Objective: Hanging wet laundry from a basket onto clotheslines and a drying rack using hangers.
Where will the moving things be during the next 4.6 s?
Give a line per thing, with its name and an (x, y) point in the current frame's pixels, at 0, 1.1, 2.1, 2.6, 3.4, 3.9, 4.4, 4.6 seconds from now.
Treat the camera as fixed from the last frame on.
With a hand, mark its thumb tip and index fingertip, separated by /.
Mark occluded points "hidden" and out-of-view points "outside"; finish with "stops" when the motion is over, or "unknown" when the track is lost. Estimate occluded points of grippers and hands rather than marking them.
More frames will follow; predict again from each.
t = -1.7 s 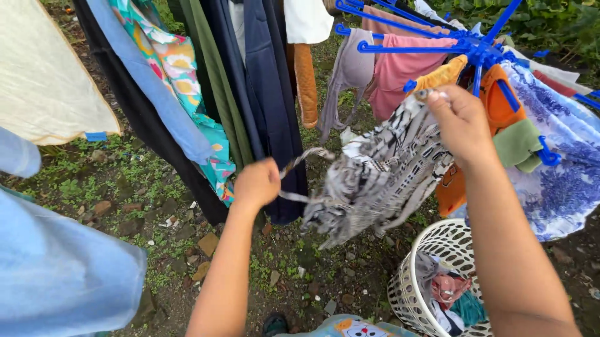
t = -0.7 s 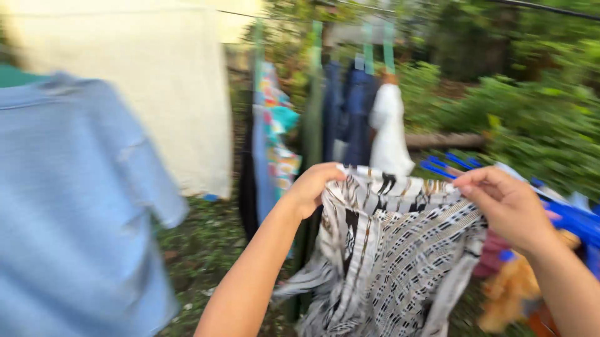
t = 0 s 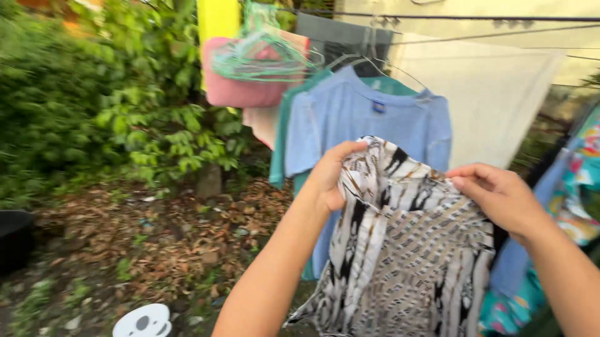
black, white and brown patterned garment: (408, 248) (248, 132) (261, 148) (268, 184) (281, 229) (363, 259) (380, 281) (373, 284)
mint green wire hanger: hidden (332, 48) (324, 57) (302, 124) (346, 198) (411, 252) (435, 258) (429, 260)
left hand: (365, 142)/(378, 148) (251, 70)/(259, 78) (265, 89)/(270, 95) (281, 120)/(285, 123) (325, 188)/(329, 195) (374, 229)/(378, 245) (383, 222)/(383, 231) (383, 216)/(380, 221)
right hand: (455, 183)/(448, 178) (314, 43)/(322, 58) (315, 64)/(319, 73) (307, 125)/(322, 113) (357, 190)/(362, 203) (454, 246)/(462, 240) (482, 259)/(504, 252) (454, 257)/(462, 250)

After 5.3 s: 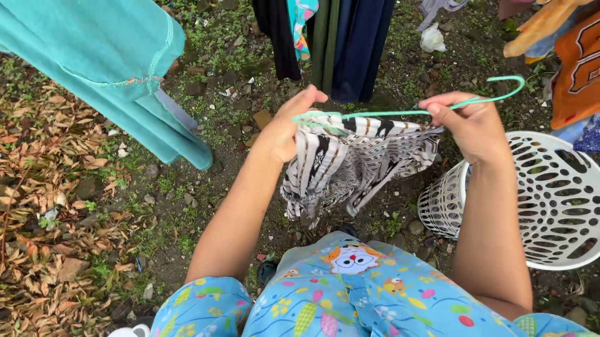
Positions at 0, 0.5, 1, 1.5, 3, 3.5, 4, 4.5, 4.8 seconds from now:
black, white and brown patterned garment: (356, 159) (385, 151) (376, 181) (395, 164) outside outside outside stops
mint green wire hanger: (398, 113) (427, 102) (371, 148) (426, 77) outside outside hidden hidden hidden
left hand: (306, 86)/(324, 98) (340, 103)/(330, 84) (366, 84)/(357, 84) (379, 89)/(370, 76) outside outside (360, 124)/(359, 120) (401, 188)/(407, 181) (435, 188)/(444, 181)
right hand: (431, 108)/(425, 104) (457, 88)/(455, 83) (384, 156)/(374, 143) (433, 81)/(444, 59) outside outside (383, 113)/(382, 109) (444, 248)/(452, 235) (442, 201)/(448, 206)

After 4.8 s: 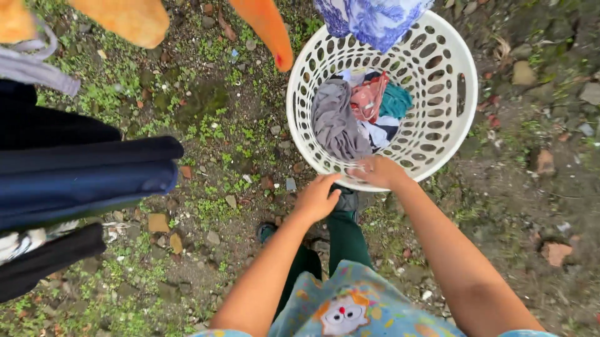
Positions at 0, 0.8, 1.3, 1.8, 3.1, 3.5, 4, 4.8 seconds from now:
gray garment: (337, 120) (332, 139) (284, 108) (333, 99) (298, 136) (322, 152) (303, 159) (155, 51)
left hand: (339, 192)/(340, 175) (335, 184)/(328, 161) (242, 99)/(263, 83) (201, 104)/(237, 89) (245, 116)/(266, 99) (300, 117)/(296, 101) (289, 105)/(305, 62) outside
right hand: (353, 175)/(361, 167) (334, 173)/(323, 177) (365, 158)/(358, 136) (431, 58)/(415, 54) (360, 89)/(350, 90) (316, 103)/(304, 73) (326, 70)/(314, 25) outside

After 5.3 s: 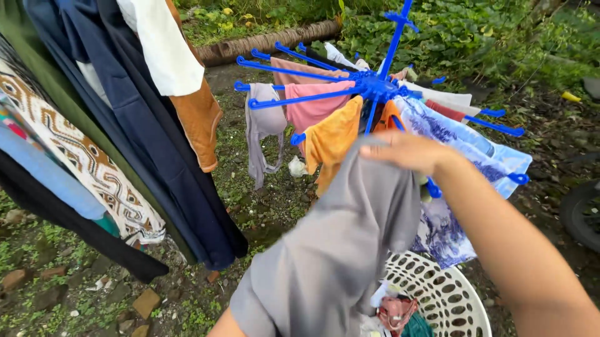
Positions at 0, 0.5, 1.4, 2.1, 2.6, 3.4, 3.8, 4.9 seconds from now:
gray garment: (333, 248) (324, 188) (349, 182) (372, 179) (363, 182) (369, 179) (368, 171) (384, 178)
left hand: (288, 152)/(285, 138) (324, 140)/(328, 130) (335, 153)/(342, 143) (362, 172)/(359, 162) (339, 190)/(334, 195) (359, 203)/(364, 207) (371, 190)/(371, 191) (386, 188)/(365, 170)
right hand: (362, 153)/(353, 154) (363, 103)/(352, 93) (345, 122)/(342, 121) (380, 201)/(393, 166) (359, 128)/(350, 115) (383, 108)/(386, 113) (380, 122)/(373, 122) (419, 135)/(421, 117)

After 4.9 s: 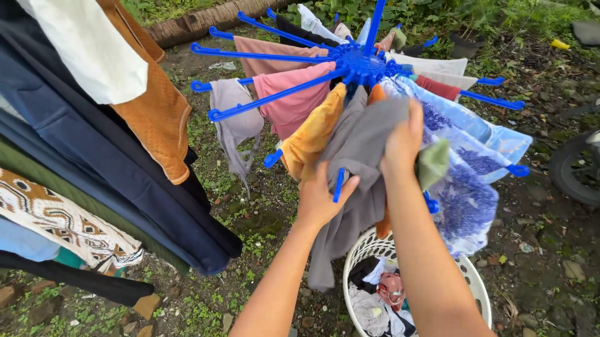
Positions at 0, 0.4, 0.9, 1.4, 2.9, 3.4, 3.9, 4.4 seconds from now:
gray garment: (354, 168) (331, 168) (340, 164) (352, 147) (373, 167) (377, 170) (383, 151) (371, 180)
left hand: (358, 180)/(334, 162) (335, 182)/(325, 184) (345, 181)/(330, 182) (359, 189)/(342, 189) (364, 219)/(358, 185) (396, 206)/(387, 186) (412, 220)/(402, 197) (401, 197)/(385, 166)
right hand: (386, 119)/(387, 99) (323, 160)/(314, 155) (357, 116)/(353, 110) (355, 105)/(344, 108) (368, 233)/(384, 198) (380, 138)/(366, 126) (385, 177)/(394, 165) (395, 222)/(408, 195)

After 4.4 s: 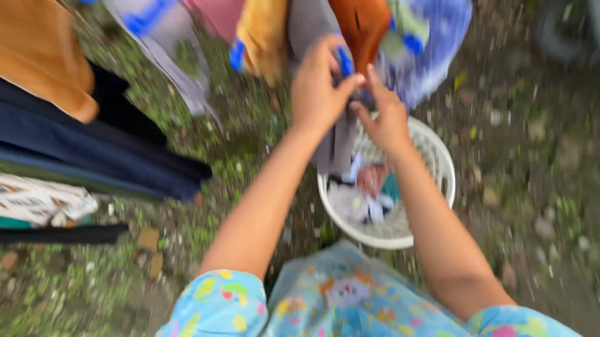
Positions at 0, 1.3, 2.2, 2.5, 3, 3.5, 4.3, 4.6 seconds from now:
gray garment: (323, 66) (399, 60) stops
small pink printed garment: (373, 180) (366, 176) (371, 210) (348, 192) (318, 245) (233, 86) (202, 32) (235, 53)
left hand: (361, 78)/(340, 43) (336, 198)/(332, 194) (341, 175)/(332, 169) (309, 154)/(294, 161) (338, 193)/(280, 147) (197, 167)/(192, 156) (201, 83)/(165, 49) (263, 126)/(212, 94)
right hand: (358, 107)/(370, 73) (386, 180)/(375, 177) (398, 161)/(403, 156) (401, 157)/(403, 156) (285, 161)/(242, 101) outside (264, 63)/(251, 48) (366, 83)/(353, 65)

